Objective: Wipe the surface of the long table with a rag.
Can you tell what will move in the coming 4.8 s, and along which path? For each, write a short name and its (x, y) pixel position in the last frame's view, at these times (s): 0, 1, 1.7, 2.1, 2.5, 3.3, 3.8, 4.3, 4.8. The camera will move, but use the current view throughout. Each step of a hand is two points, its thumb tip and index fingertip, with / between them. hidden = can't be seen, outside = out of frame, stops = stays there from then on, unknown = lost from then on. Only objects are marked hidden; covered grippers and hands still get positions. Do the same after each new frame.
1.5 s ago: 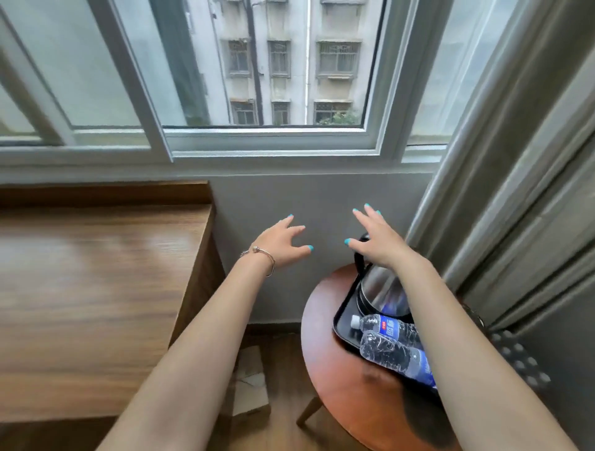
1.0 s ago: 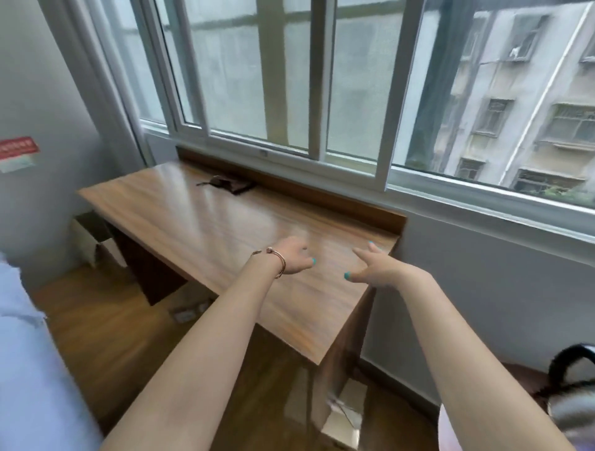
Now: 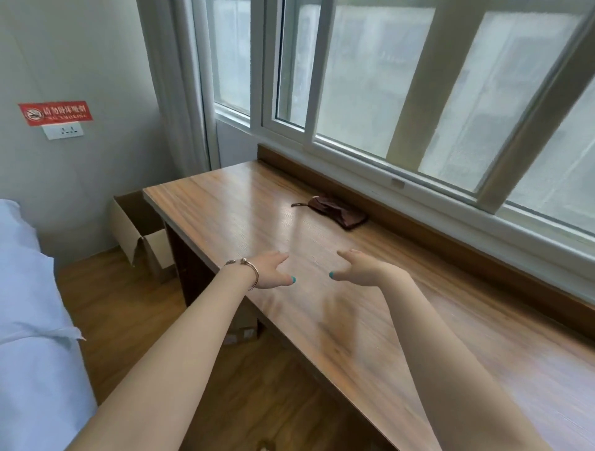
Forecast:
brown rag: (337, 212) (324, 207) (274, 199) (269, 179) (268, 178) (263, 170) (238, 176) (241, 171) (257, 166)
left hand: (293, 277)/(287, 250) (235, 203)/(239, 193) (229, 184)/(242, 176) (244, 168)/(257, 167) (250, 165)/(263, 164) (246, 165)/(258, 154) (246, 163)/(259, 162) (248, 151)/(263, 154) (245, 148)/(259, 147)
right hand: (330, 273)/(339, 249) (321, 215)/(331, 208) (263, 203)/(273, 198) (260, 178)/(272, 175) (257, 179)/(266, 174) (258, 172)/(263, 164) (229, 181)/(232, 172) (236, 175)/(236, 166) (244, 167)/(250, 160)

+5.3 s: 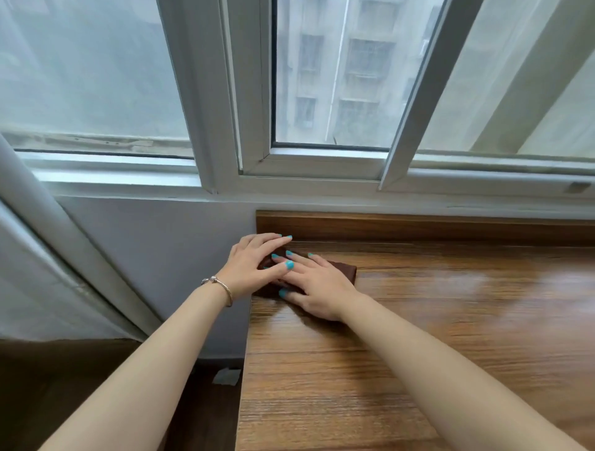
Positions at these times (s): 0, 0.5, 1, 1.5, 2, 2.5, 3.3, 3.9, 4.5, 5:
brown rag: (302, 275) (296, 311) (293, 441) outside outside outside outside outside outside (381, 303)
left hand: (287, 262)/(292, 236) (298, 263)/(298, 254) (320, 321)/(325, 289) (323, 324)/(325, 291) (323, 323)/(324, 291) (324, 323)/(324, 292) (323, 322)/(325, 291) (350, 316)/(338, 290) (339, 307)/(330, 279) (334, 306)/(325, 277)
right hand: (281, 289)/(271, 264) (289, 329)/(273, 302) outside/(262, 439) outside outside outside outside outside outside (372, 320)/(358, 292)

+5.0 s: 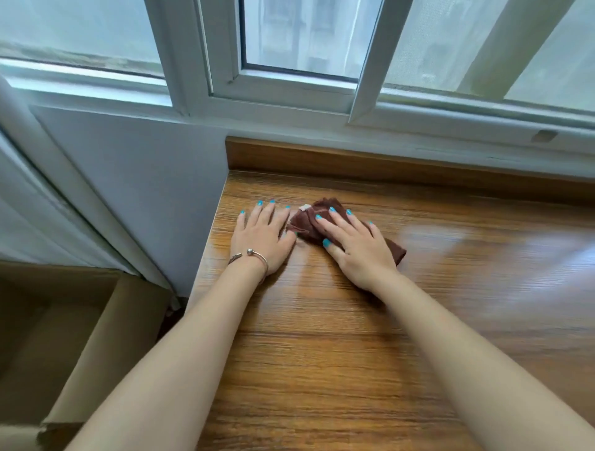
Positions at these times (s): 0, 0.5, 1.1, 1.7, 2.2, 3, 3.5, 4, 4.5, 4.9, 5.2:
brown rag: (335, 227) (328, 206) (333, 241) (367, 247) (381, 197) (409, 246) (398, 222) (415, 269) (462, 431) (456, 448) (436, 413)
left hand: (292, 226)/(287, 203) (290, 199)/(294, 182) (296, 201)/(293, 181) (298, 198)/(298, 194) (342, 220)/(342, 208) (355, 221)/(345, 205) (352, 229)/(347, 219) (357, 262)/(354, 246) (355, 272)/(350, 255) (366, 276)/(350, 257) (363, 276)/(346, 256)
right hand: (324, 241)/(316, 217) (327, 217)/(311, 199) (333, 255)/(314, 237) (365, 266)/(344, 246) (380, 204)/(364, 189) (396, 259)/(382, 236) (388, 232)/(377, 211) (408, 277)/(392, 250) outside/(423, 423) outside/(415, 435) (435, 429)/(402, 397)

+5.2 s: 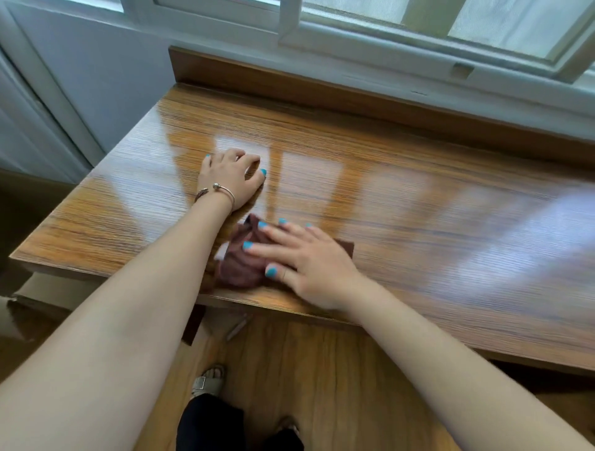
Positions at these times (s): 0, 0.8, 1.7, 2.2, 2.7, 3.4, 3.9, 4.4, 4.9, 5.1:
brown rag: (271, 255) (341, 187) (372, 163) (378, 164) (380, 174) (382, 159) (394, 137) (437, 183) (419, 151) (444, 192)
left hand: (262, 171)/(256, 158) (262, 170)/(256, 157) (337, 153)/(340, 143) (343, 155)/(340, 143) (337, 154)/(338, 142) (340, 156)/(338, 143) (358, 161)/(351, 152) (413, 173)/(389, 163) (404, 180)/(387, 163) (405, 177)/(388, 162)
right hand: (266, 262)/(247, 240) (336, 193)/(325, 177) (366, 170)/(358, 152) (373, 173)/(362, 155) (375, 187)/(362, 170) (378, 173)/(366, 158) (395, 143)/(383, 130) (435, 199)/(421, 179) (415, 156)/(405, 143) (436, 205)/(420, 189)

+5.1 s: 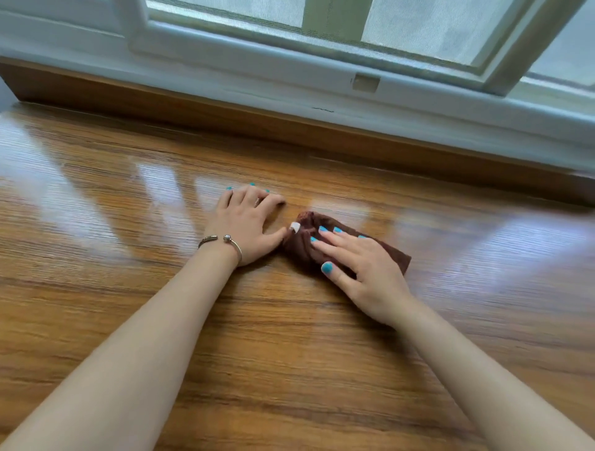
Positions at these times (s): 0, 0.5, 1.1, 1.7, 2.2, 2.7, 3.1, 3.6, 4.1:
brown rag: (337, 245) (340, 223) (343, 243) (325, 306) (299, 449) outside (374, 287) (409, 427) (418, 276)
left hand: (290, 225)/(283, 199) (276, 215)/(282, 195) (266, 277)/(274, 252) (266, 292)/(270, 262) (267, 293)/(270, 261) (268, 296)/(271, 264) (266, 295)/(268, 261) (363, 260)/(352, 231) (361, 236)/(359, 218)
right hand: (323, 264)/(311, 239) (328, 231)/(321, 210) (327, 251)/(323, 225) (312, 317)/(300, 287) outside/(265, 427) outside (365, 299)/(351, 270) (415, 450)/(378, 409) (403, 289)/(387, 261)

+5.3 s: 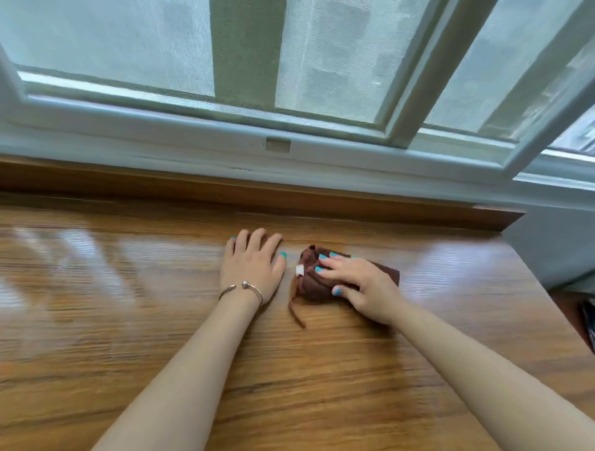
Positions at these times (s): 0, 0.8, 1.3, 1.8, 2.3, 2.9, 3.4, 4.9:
brown rag: (337, 274) (350, 254) (393, 290) (373, 231) (414, 292) (437, 389) (439, 397) outside
left hand: (281, 251)/(279, 230) (285, 254)/(279, 233) (357, 281)/(347, 271) (360, 280)/(353, 272) (364, 280)/(348, 262) (382, 287)/(348, 258) (382, 289)/(359, 259) (398, 354)/(378, 316)
right hand: (333, 289)/(316, 268) (347, 265)/(330, 248) (387, 309)/(369, 289) (376, 236)/(362, 223) (408, 307)/(389, 285) (440, 419)/(411, 380) (432, 421)/(407, 380) outside

